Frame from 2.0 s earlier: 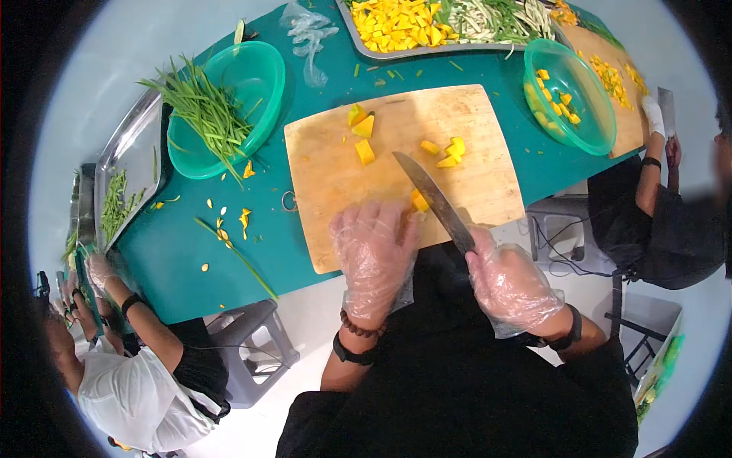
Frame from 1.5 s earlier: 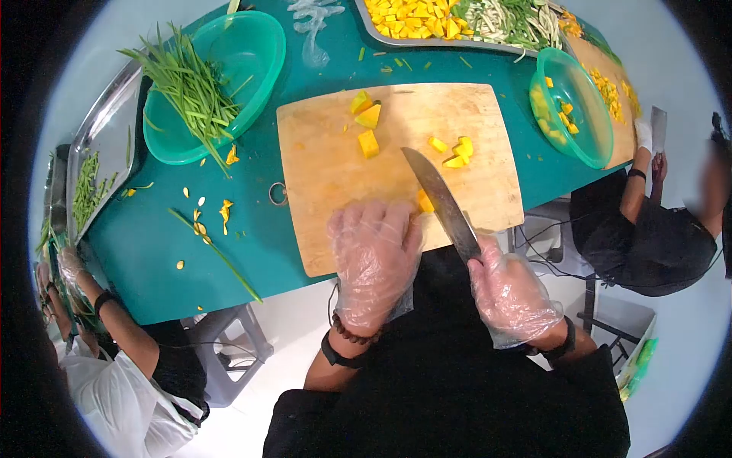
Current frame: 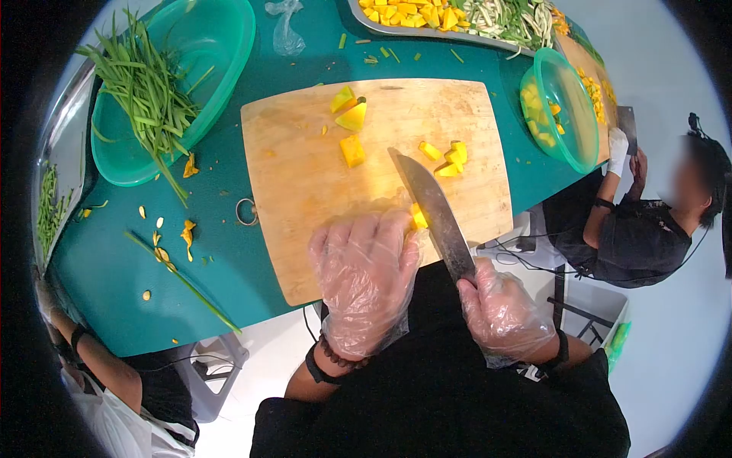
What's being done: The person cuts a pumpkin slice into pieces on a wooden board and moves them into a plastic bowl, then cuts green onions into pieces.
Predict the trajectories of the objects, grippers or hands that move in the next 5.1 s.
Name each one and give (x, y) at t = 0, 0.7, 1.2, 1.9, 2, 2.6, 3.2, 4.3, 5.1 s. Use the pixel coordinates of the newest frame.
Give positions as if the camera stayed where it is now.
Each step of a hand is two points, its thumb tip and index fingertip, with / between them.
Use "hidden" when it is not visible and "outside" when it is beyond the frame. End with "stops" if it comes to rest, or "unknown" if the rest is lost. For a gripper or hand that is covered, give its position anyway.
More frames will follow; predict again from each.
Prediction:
kitchen knife with green handle: (450, 240) (435, 235) (450, 217) (493, 233) (491, 234) (477, 245) (457, 247) (444, 248) (436, 247)
small pumpkin chunk: (417, 216) (417, 217) (420, 213) (425, 218) (421, 219) (418, 211) (438, 210) (443, 217) (444, 220)
left hand: (408, 240)/(403, 217) (406, 242)/(401, 217) (402, 238)/(399, 221) (426, 222)/(411, 206) (419, 231)/(401, 214) (399, 228)/(389, 206) (413, 224)/(406, 211) (409, 226)/(405, 219) (378, 248)/(363, 223)
right hand: (460, 288)/(472, 263) (449, 283)/(458, 261) (461, 247)/(465, 230) (494, 262)/(490, 242) (491, 264)/(487, 249) (483, 272)/(480, 262) (465, 276)/(466, 268) (453, 283)/(461, 270) (445, 292)/(447, 270)

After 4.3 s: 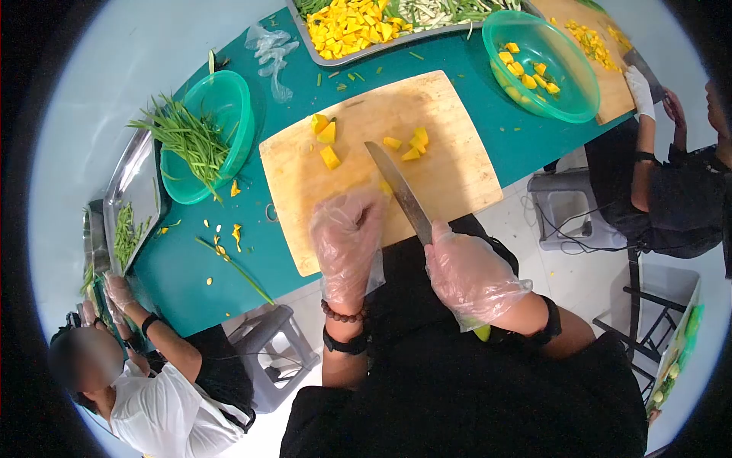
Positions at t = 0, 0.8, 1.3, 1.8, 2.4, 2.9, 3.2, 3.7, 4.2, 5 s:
kitchen knife with green handle: (417, 221) (412, 222) (412, 231) (467, 176) (480, 171) (494, 181) (496, 174) (495, 164) (497, 177) (487, 169)
left hand: (377, 204)/(372, 199) (363, 228)/(343, 207) (333, 223)/(321, 204) (326, 223)/(323, 210) (333, 222)/(333, 205) (336, 230)/(333, 212) (330, 227)/(331, 211) (333, 225)/(331, 212) (333, 225)/(332, 215) (334, 228)/(334, 218)
right hand: (429, 251)/(440, 240) (427, 262)/(428, 242) (437, 259)/(441, 247) (485, 206)/(482, 180) (507, 200)/(496, 161) (522, 217)/(510, 173) (526, 209)/(512, 168) (538, 194)/(517, 161) (542, 210)/(517, 170) (529, 195)/(502, 158)

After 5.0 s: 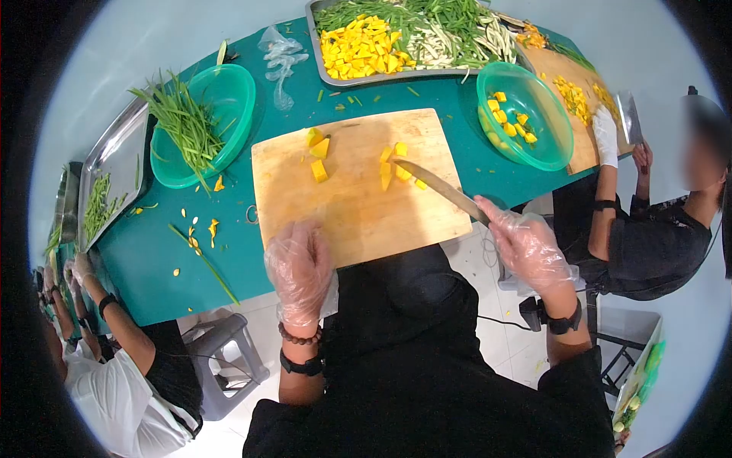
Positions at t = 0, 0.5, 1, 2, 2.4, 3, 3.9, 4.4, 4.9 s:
kitchen knife with green handle: (462, 203) (452, 197) (456, 198) (453, 203) (451, 204) (467, 198) (438, 208) (489, 214) (455, 250)
left hand: (314, 238)/(316, 228) (430, 118)/(428, 94) (465, 122)/(458, 102) (464, 142)/(466, 120) (464, 134)/(462, 111) (321, 135)/(332, 125) (389, 199)/(391, 159) (298, 150)/(286, 131) (306, 143)/(304, 134)
right hand: (497, 230)/(478, 194) (495, 230)/(474, 194) (496, 231)/(471, 193) (490, 242)/(467, 199) (483, 243)/(466, 202) (486, 234)/(485, 190) (484, 237)/(464, 207) (498, 254)/(500, 238) (457, 281)/(456, 262)

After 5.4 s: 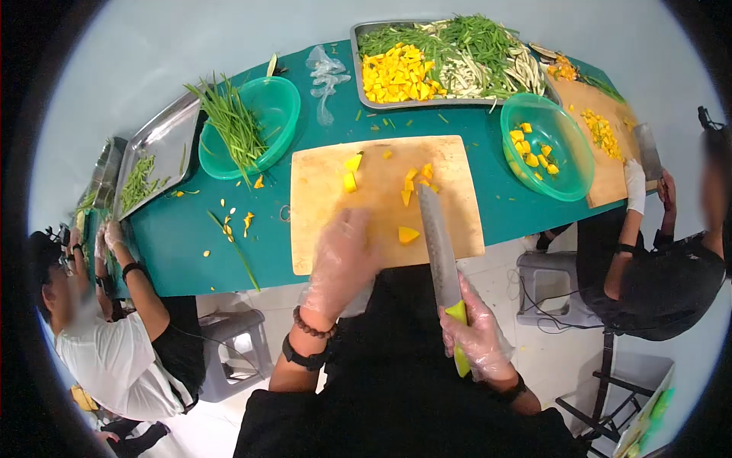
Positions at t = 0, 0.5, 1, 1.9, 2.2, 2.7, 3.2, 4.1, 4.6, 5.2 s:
kitchen knife with green handle: (445, 275) (429, 279) (423, 267) (423, 268) (419, 267) (420, 264) (418, 264) (425, 259) (415, 265) (415, 262)
pumpkin wedge: (407, 235) (394, 234) (391, 232) (398, 192) (390, 194) hidden hidden (389, 217) stops
left hand: (375, 237)/(372, 217) (395, 247)/(383, 231) (382, 244)/(376, 230) (401, 202)/(374, 202) (397, 201)/(372, 207) (395, 191)/(367, 192) (391, 189)/(367, 195) (337, 223)/(333, 223) (375, 246)/(359, 223) (375, 240)/(366, 214)
right hand: (441, 322)/(452, 271) (436, 310)/(439, 274) (436, 299)/(434, 266) (430, 297)/(428, 269) (427, 302)/(420, 273) (429, 299)/(424, 272) (422, 297)/(419, 272) (431, 289)/(425, 264) (421, 282)/(418, 258) (415, 282)/(414, 257)

